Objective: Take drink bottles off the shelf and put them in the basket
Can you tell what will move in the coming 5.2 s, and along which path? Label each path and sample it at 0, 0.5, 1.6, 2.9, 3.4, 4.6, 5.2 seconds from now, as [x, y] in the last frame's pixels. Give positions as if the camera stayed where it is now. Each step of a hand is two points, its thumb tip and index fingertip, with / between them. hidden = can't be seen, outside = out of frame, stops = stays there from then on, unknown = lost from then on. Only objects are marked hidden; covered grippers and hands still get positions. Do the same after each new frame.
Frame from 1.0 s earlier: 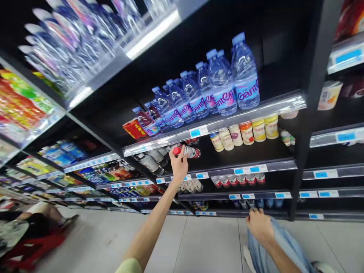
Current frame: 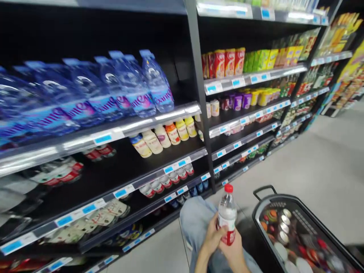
clear water bottle with red cap and red-white label: [227, 216] [223, 212] [222, 210] [216, 224] [220, 226] stops
left hand: [227, 223]/[227, 207] [218, 219]/[225, 217] [215, 216]/[223, 216] [214, 225]/[214, 212] [214, 215]/[215, 203] [208, 215]/[212, 206] [209, 218]/[212, 206]
right hand: [215, 237]/[218, 229] [214, 237]/[220, 232] [215, 235]/[220, 229] [215, 254]/[213, 232] [224, 239]/[220, 226] [223, 232]/[219, 221] [224, 232]/[219, 221]

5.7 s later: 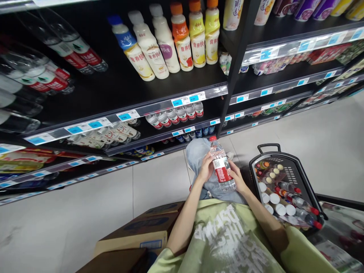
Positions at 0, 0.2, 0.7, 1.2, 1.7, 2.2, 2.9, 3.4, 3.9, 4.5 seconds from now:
clear water bottle with red cap and red-white label: [221, 165] [221, 165] [221, 164] [220, 163] [224, 163] [225, 162] [225, 162] [225, 162] [227, 169] [250, 192]
left hand: [214, 156]/[218, 148] [215, 155]/[217, 148] [215, 155]/[217, 148] [214, 155]/[215, 149] [216, 158]/[211, 149] [219, 162]/[213, 151] [220, 161]/[214, 152] [220, 161]/[214, 151] [230, 182]/[222, 157] [243, 198]/[253, 186]
right hand: [226, 169]/[222, 160] [227, 168]/[222, 160] [227, 168]/[222, 160] [226, 167]/[221, 161] [230, 165]/[221, 164] [227, 167]/[225, 161] [228, 166]/[226, 161] [227, 166]/[225, 160] [233, 167]/[228, 169] [264, 186]/[270, 185]

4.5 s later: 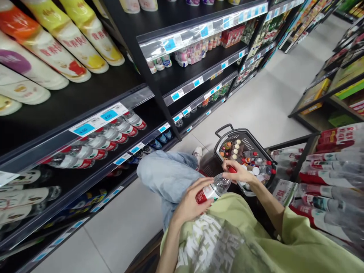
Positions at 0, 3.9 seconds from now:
right hand: [222, 178]/[228, 172] [141, 183]/[141, 176]

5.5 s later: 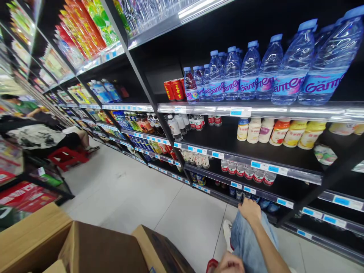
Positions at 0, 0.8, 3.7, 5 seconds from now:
clear water bottle with red cap and red-white label: hidden hidden [271, 216] [282, 231]
left hand: [244, 264]/outside [203, 218]/[202, 220] [282, 228]/[279, 199] unknown
right hand: [241, 203]/[245, 204] [241, 203]/[244, 203] [253, 227]/[257, 227] [274, 243]/[273, 233]

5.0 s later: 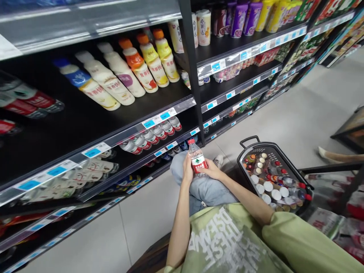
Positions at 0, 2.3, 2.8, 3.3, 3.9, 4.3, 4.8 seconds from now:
right hand: [196, 170]/[195, 163] [201, 177]/[202, 161] [202, 172]/[203, 161] stops

